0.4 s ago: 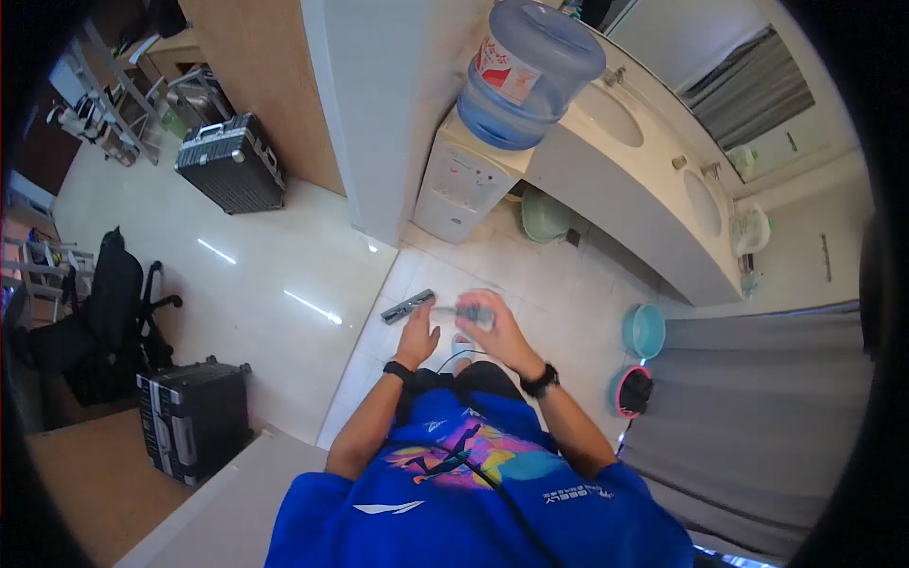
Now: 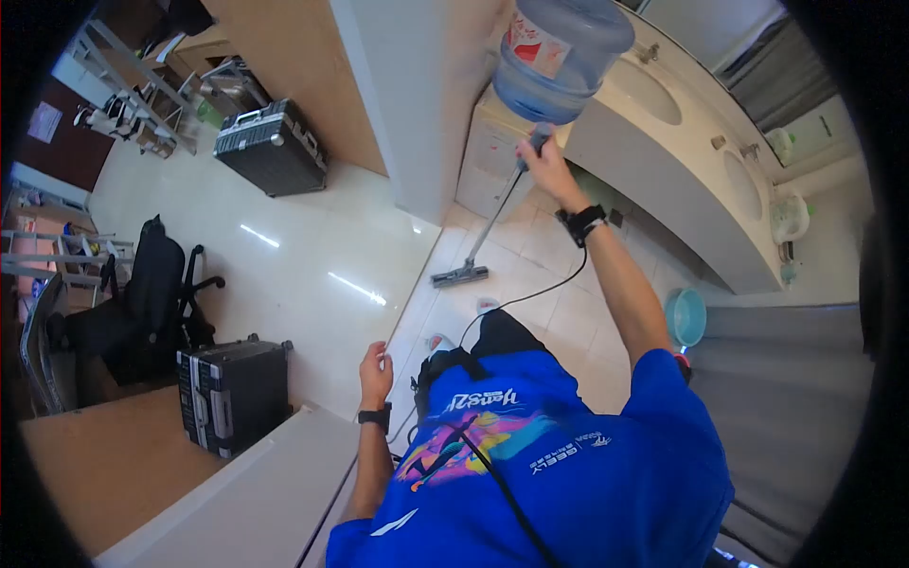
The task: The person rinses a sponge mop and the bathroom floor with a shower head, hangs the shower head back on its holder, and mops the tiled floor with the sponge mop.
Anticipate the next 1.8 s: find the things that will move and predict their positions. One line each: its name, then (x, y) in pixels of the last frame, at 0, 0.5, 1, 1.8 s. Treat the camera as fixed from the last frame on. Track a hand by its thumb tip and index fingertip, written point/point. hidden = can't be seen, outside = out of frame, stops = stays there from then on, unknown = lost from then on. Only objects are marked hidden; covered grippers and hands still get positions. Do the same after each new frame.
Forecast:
gray sponge mop with long handle: (494, 217) (505, 151) (498, 127) (486, 124)
left hand: (388, 355)/(383, 342) (407, 381)/(402, 376) (424, 363)/(419, 360) (435, 363)/(432, 361)
right hand: (521, 143)/(527, 134) (514, 81)/(534, 79) (507, 59)/(523, 60) (485, 77)/(506, 59)

